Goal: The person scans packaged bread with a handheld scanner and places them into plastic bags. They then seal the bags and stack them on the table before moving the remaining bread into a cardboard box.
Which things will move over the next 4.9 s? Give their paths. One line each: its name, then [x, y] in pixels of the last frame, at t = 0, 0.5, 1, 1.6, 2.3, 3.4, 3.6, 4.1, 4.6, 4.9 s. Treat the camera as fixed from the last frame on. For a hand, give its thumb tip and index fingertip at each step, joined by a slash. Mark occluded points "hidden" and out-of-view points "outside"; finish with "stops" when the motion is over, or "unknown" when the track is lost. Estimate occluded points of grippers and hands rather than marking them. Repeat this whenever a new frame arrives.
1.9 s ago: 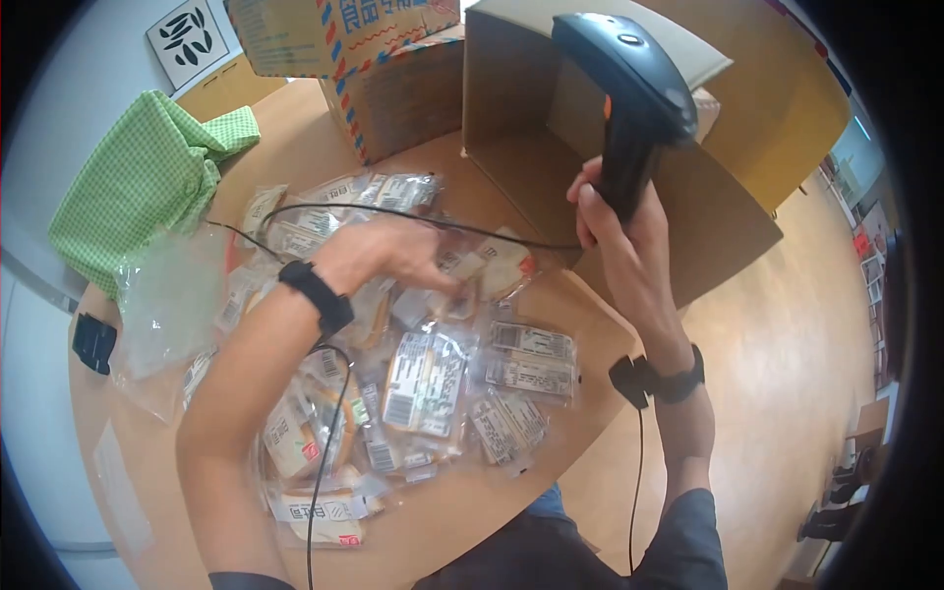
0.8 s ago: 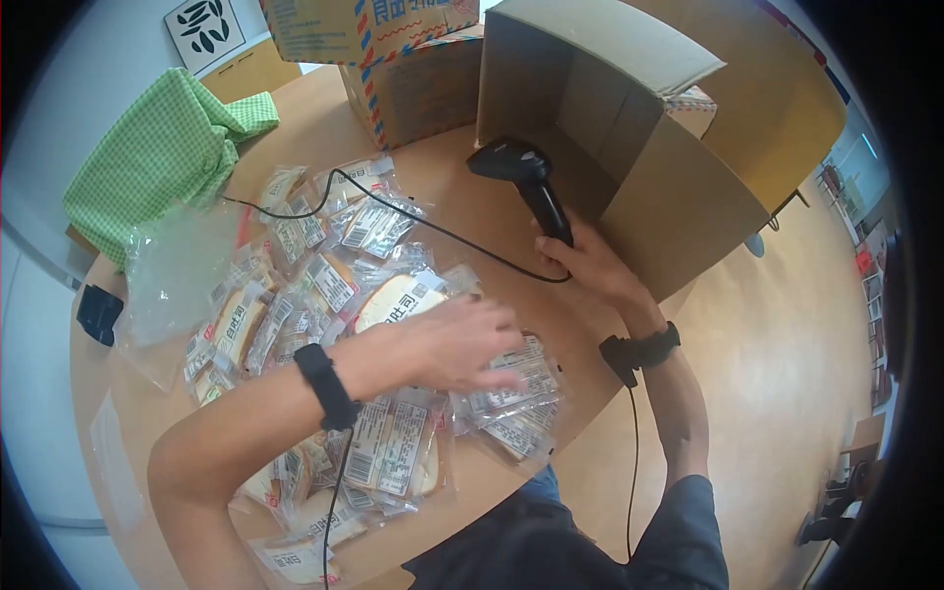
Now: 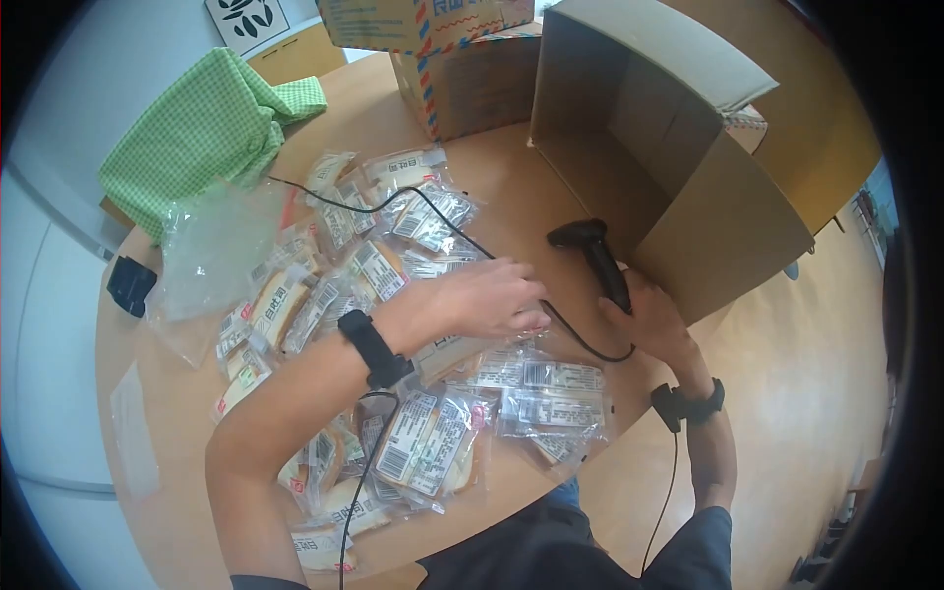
black handheld barcode scanner: [594, 254] [569, 227] stops
open plain cardboard box: [656, 155] [646, 118] [610, 109] [623, 121] stops
clear zip bag with red seal: [218, 258] [218, 258] [218, 258] [218, 258] [218, 258] [224, 260] [212, 276] stops
packaged bread slice: [317, 549] [317, 549] [317, 549] [322, 546] [347, 512] stops
packaged bread slice: [450, 347] [459, 352] [451, 340] [449, 330] [449, 330] [449, 330] [450, 318] [457, 273] stops
packaged bread slice: [429, 442] [429, 442] [429, 442] [429, 442] [429, 442] [420, 440] [428, 416] [441, 387] stops
left hand: [535, 314]/[533, 295] [536, 315]/[528, 296] [522, 299]/[518, 269] [354, 574]/[315, 518] [245, 435]/[213, 388] [184, 280]/[190, 271] [265, 477]/[217, 408] [256, 481]/[230, 445] [204, 475]/[195, 447] [214, 476]/[200, 447]
right hand: [602, 303]/[618, 280] [686, 177]/[775, 167] [679, 179]/[703, 147] [533, 438]/[526, 370] [632, 393]/[636, 347] [439, 504]/[371, 464] [453, 464]/[395, 421] [515, 552]/[499, 546] [492, 422]/[493, 414] [488, 423]/[491, 417]

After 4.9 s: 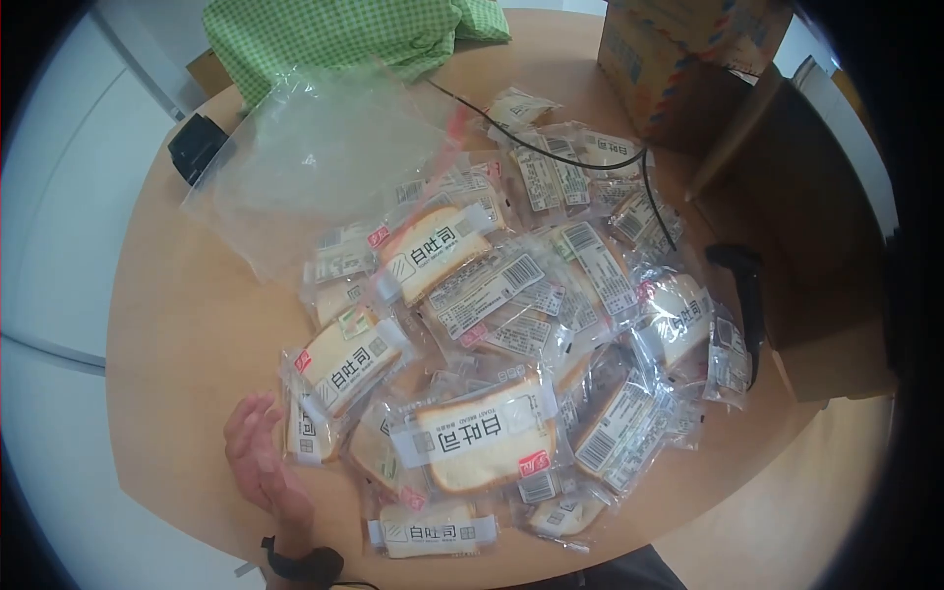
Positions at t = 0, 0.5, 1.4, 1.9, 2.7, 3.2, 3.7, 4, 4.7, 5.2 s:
black handheld barcode scanner: [746, 288] [746, 288] [743, 289] [798, 268] [729, 326] [710, 335] [704, 369] [791, 347] [593, 445] [591, 424]
clear zip bag with red seal: [317, 165] [317, 165] [317, 165] [322, 174] [211, 317] [241, 369] [203, 397] [247, 389] [235, 400] [235, 400]
packaged bread slice: [482, 435] [482, 435] [526, 428] [536, 405] [536, 405] [536, 405] [536, 405] [536, 405] [410, 291] [418, 311]
packaged bread slice with green sticker: [347, 358] [347, 358] [407, 335] [429, 321] stops
packaged bread slice with green sticker: [381, 447] [381, 447] [429, 442] [439, 444] stops
packaged bread slice: [308, 428] [318, 430] [348, 422] [365, 418] stops
left hand: [266, 462]/[248, 411] [308, 426]/[285, 362] [405, 467]/[377, 387] [368, 256]/[351, 232] [160, 423]/[163, 415] [159, 451]/[162, 437] [248, 486]/[254, 474] [291, 509]/[284, 480] [388, 365]/[399, 292] [387, 367]/[375, 288]
right hand: [550, 438]/[554, 433] [585, 478]/[587, 477] [759, 283]/[778, 269] [784, 286]/[797, 270] [705, 357]/[719, 319] [690, 363]/[706, 323] [681, 405]/[713, 336] [724, 392]/[757, 327] [575, 473]/[648, 364] [574, 456]/[644, 335]

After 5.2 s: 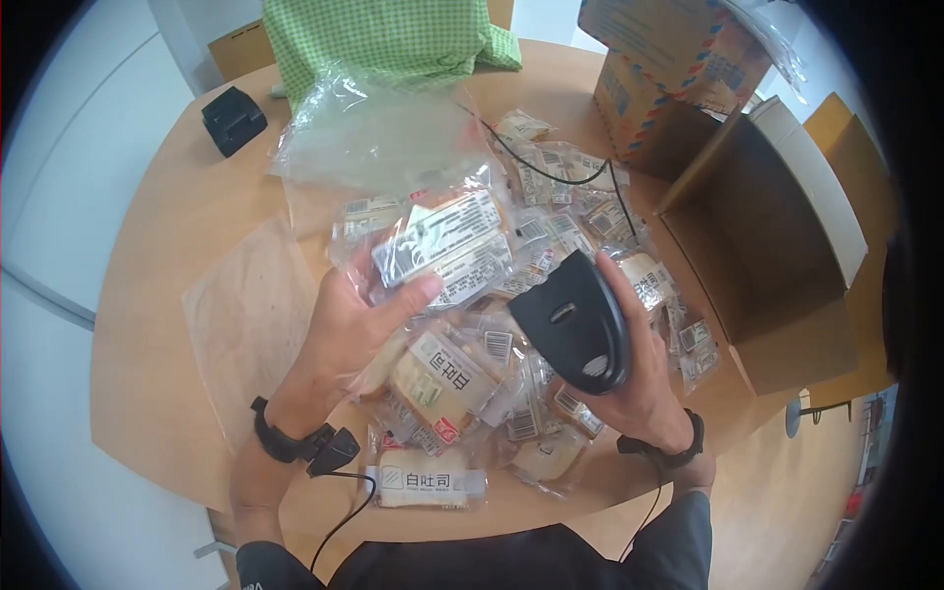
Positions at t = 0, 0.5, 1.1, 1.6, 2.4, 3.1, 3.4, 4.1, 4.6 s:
black handheld barcode scanner: [572, 324] [587, 333] [538, 347] [567, 296] [537, 307] stops
clear zip bag with red seal: [254, 324] [254, 324] [254, 324] [254, 324] [254, 324] [224, 342] [219, 343] [218, 346] [225, 330]
packaged bread slice: [443, 248] [381, 259] [459, 273] [417, 267] [412, 421] [259, 395] [247, 374] [209, 312] [200, 296]
left hand: [425, 272]/[416, 223] [344, 214]/[345, 199] [432, 249]/[439, 228] [389, 216]/[381, 208] [271, 408]/[256, 380] [218, 387]/[218, 384] [197, 392]/[191, 388] [350, 478]/[326, 434] [343, 473]/[317, 428]
right hand: [558, 370]/[605, 250] [565, 372]/[619, 259] [538, 388]/[559, 274] [568, 345]/[586, 237] [429, 421]/[395, 391] [302, 444]/[279, 421] [292, 433]/[265, 411] [238, 388]/[221, 364] [272, 434]/[256, 408]

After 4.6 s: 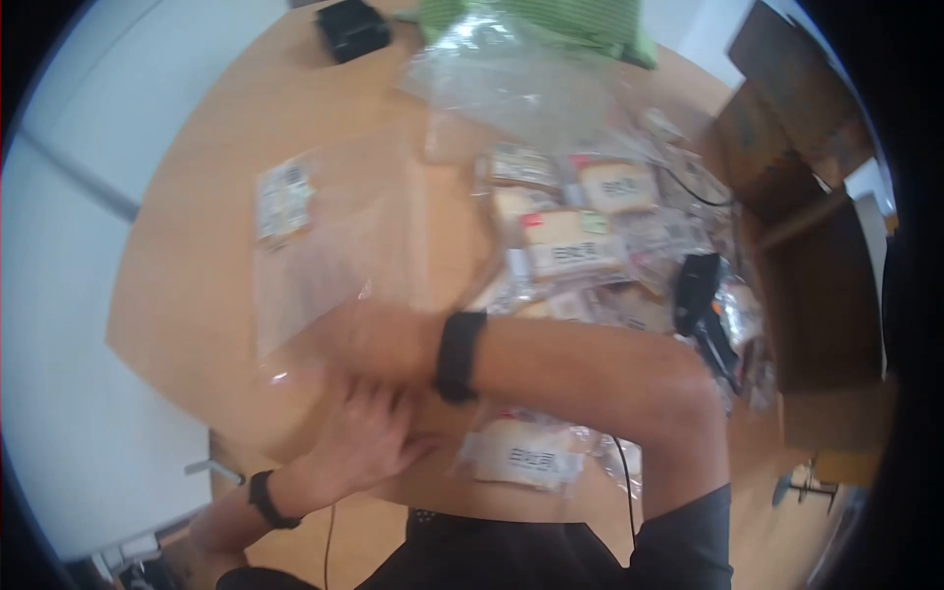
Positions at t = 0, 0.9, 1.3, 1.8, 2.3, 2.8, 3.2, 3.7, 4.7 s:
black handheld barcode scanner: [702, 310] [692, 291] [709, 300] [715, 291] [686, 289] [677, 301] stops
clear zip bag with red seal: [342, 243] [507, 247] [507, 247] [507, 247] [507, 247] [507, 247] [345, 260] stops
packaged bread slice with green sticker: [568, 243] [571, 224] [571, 159] [665, 215] [539, 185] [547, 308] [427, 460] [360, 363] [389, 248]
left hand: [434, 435]/[417, 380] [566, 223]/[587, 170] [572, 166]/[571, 132] [666, 221]/[657, 187] [550, 175]/[541, 168] [443, 338]/[447, 287] [363, 320]/[358, 303] [350, 294]/[342, 289] [378, 434]/[353, 373]
right hand: [356, 377]/[339, 343] [684, 333]/[731, 247] [694, 342]/[747, 254] [703, 340]/[739, 241] [685, 333]/[709, 241] [584, 317]/[575, 249] [494, 460]/[456, 429] [412, 376]/[372, 337] [394, 362]/[396, 329]

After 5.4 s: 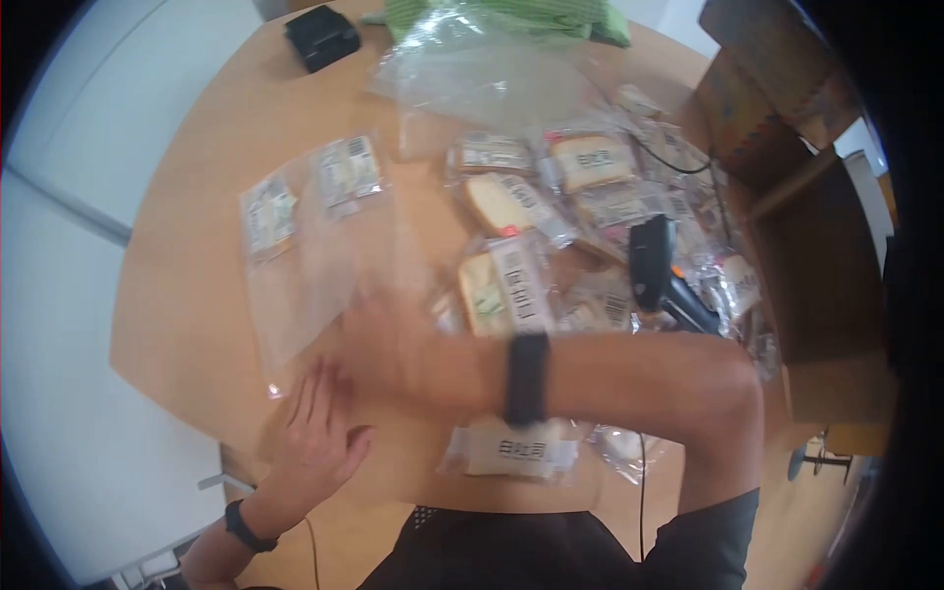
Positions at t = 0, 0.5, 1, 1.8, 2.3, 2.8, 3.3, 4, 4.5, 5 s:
black handheld barcode scanner: [661, 276] [661, 275] [668, 246] [680, 261] [656, 246] [609, 292] [626, 289] stops
packaged bread slice with green sticker: [504, 291] [517, 300] [490, 180] [562, 141] [572, 147] [411, 201] [435, 408] [363, 420] [311, 313] [282, 284]
left hand: [363, 433]/[346, 377] [519, 371]/[535, 283] [483, 197]/[491, 166] [568, 196]/[565, 153] [569, 202]/[576, 167] [422, 262]/[420, 220] [325, 340]/[310, 317] [329, 326]/[321, 317] [304, 309]/[292, 307] [316, 340]/[312, 315]
right hand: [366, 357]/[354, 324] [687, 319]/[690, 246] [670, 291]/[712, 184] [670, 312]/[735, 191] [667, 305]/[705, 187] [575, 352]/[582, 231] [513, 389]/[458, 351] [447, 440]/[387, 418] [361, 354]/[321, 314] [359, 376]/[340, 343]

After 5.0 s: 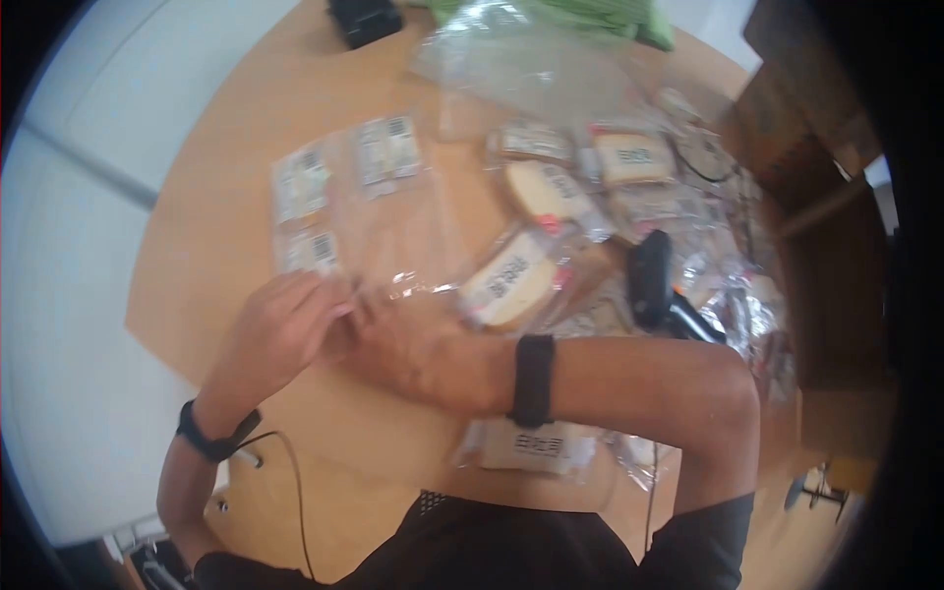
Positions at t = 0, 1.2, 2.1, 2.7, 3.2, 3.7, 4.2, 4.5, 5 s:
black handheld barcode scanner: [661, 291] hidden [651, 290] [677, 277] [649, 282] stops
packaged bread slice: [634, 155] [615, 220] [621, 178] [451, 161] [541, 294] [418, 326] [412, 231] stops
left hand: [341, 318]/[339, 292] [587, 198]/[594, 183] [637, 157]/[638, 166] [410, 139]/[435, 143] [409, 298]/[417, 275] [362, 278]/[360, 268] [362, 310]/[366, 285] [329, 381]/[334, 333] [332, 346]/[320, 317]
right hand: [381, 358]/[364, 324] [643, 268]/[626, 236] [655, 343]/[689, 216] [685, 328]/[696, 233] [575, 333]/[550, 285] [451, 355]/[419, 338] [446, 317]/[435, 302] [476, 322]/[451, 294] [453, 266]/[462, 261]

